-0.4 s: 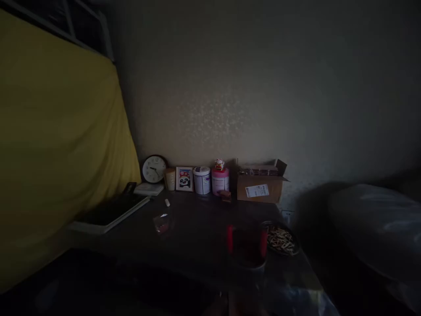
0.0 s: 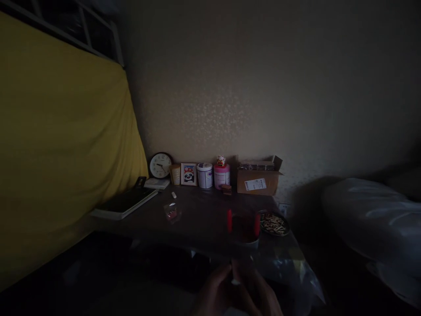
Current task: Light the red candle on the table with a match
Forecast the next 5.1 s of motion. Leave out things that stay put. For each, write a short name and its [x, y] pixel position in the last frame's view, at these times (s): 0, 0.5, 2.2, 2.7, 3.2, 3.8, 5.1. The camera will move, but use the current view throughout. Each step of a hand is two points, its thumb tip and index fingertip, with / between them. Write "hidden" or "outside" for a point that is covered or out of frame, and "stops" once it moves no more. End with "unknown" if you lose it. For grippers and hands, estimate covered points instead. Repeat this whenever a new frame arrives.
small matchbox: [235, 275] [234, 278] [236, 294] [233, 301] [233, 305] [233, 305] [230, 282]
left hand: [232, 263]/[244, 261] [230, 265]/[242, 264] [234, 276]/[241, 281] [235, 283]/[243, 291] [240, 285]/[249, 295] [240, 289]/[251, 295] [227, 270]/[235, 265]
right hand: [242, 288]/[239, 267] [242, 288]/[236, 271] [248, 281]/[240, 279] [248, 294]/[243, 301] [251, 299]/[246, 308] [251, 298]/[246, 305] [249, 279]/[247, 281]

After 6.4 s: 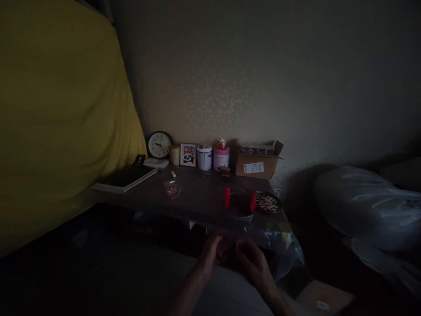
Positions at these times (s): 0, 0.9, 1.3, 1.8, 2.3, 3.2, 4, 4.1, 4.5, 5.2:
small matchbox: [225, 247] [229, 245] [233, 244] [233, 242] [234, 241] [235, 243] [234, 240] [234, 239] [234, 237] [236, 243]
left hand: [224, 235]/[227, 238] [229, 237]/[234, 236] [235, 242]/[239, 236] [233, 242]/[237, 234] [233, 240]/[236, 234] [235, 242]/[239, 234] [235, 239]/[238, 230] [235, 240]/[238, 229] [233, 236]/[236, 231] [233, 244]/[237, 237]
right hand: [236, 249]/[234, 246] [239, 245]/[237, 244] [249, 239]/[247, 242] [246, 242]/[243, 241] [247, 241]/[243, 241] [247, 241]/[245, 242] [248, 239]/[245, 239] [248, 238]/[244, 239] [251, 235]/[248, 238] [251, 245]/[245, 243]

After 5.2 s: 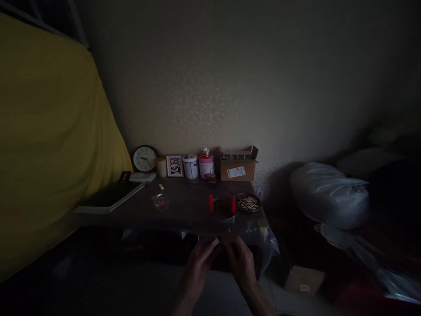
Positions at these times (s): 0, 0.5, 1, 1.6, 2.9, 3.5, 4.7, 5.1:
small matchbox: [215, 243] [209, 249] [208, 250] [208, 248] [211, 248] [211, 249] [192, 244] [193, 246]
left hand: [212, 244]/[216, 238] [208, 249]/[214, 245] [206, 250]/[212, 247] [206, 248]/[210, 246] [208, 249]/[214, 245] [209, 249]/[214, 243] [191, 243]/[194, 239] [190, 245]/[194, 243]
right hand: [228, 243]/[223, 241] [223, 249]/[216, 245] [220, 251]/[213, 246] [224, 250]/[216, 245] [225, 250]/[219, 244] [226, 249]/[220, 243] unknown

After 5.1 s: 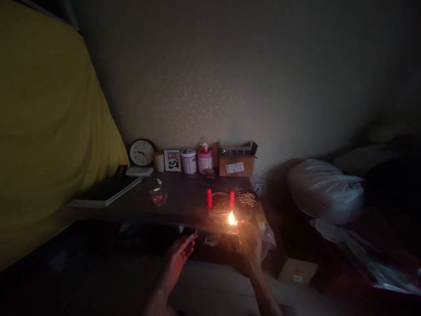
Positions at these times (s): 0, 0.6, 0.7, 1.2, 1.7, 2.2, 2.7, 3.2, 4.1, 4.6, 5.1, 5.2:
wooden match: [237, 222] [232, 222] [232, 221] [227, 216] [221, 210] [216, 202] [214, 194] [214, 188] stops
right hand: [239, 226]/[235, 225] [237, 224]/[235, 225] [237, 223]/[234, 223] [232, 217]/[230, 217] [227, 212]/[227, 212] [221, 203]/[223, 204] [219, 196]/[219, 197] [219, 190]/[218, 191] [216, 189]/[216, 190] stops

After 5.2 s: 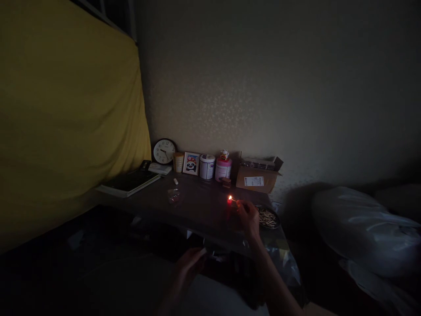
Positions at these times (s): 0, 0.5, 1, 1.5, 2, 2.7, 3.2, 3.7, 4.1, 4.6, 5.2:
small matchbox: [203, 252] [204, 254] [206, 254] [204, 256] [206, 255] [203, 256] [213, 261] [213, 265] stops
wooden match: [234, 200] [253, 216] [275, 233] [273, 243] [274, 227] [267, 216] hidden hidden hidden hidden hidden
left hand: [201, 252]/[204, 250] [201, 253]/[204, 251] [204, 253]/[206, 251] [202, 254]/[205, 252] [204, 254]/[205, 253] [202, 253]/[201, 255] [214, 260]/[207, 260] [216, 262]/[211, 262] [214, 267]/[211, 264] stops
right hand: [239, 203]/[237, 204] [274, 224]/[277, 229] [283, 237]/[281, 238] [276, 243]/[274, 246] [278, 226]/[276, 226] [270, 218]/[268, 218] [218, 262]/[215, 258] [216, 268]/[214, 264] stops

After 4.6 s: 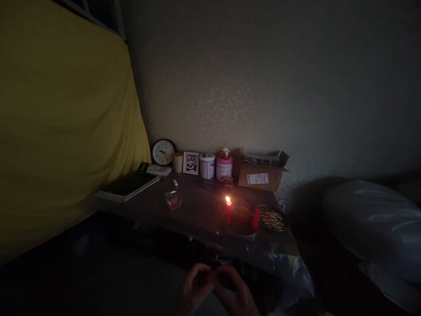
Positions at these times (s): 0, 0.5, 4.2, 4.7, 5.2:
left hand: [212, 283]/[210, 273] [214, 280]/[212, 274] [209, 266]/[211, 271] [209, 269]/[219, 270] [213, 270]/[225, 268]

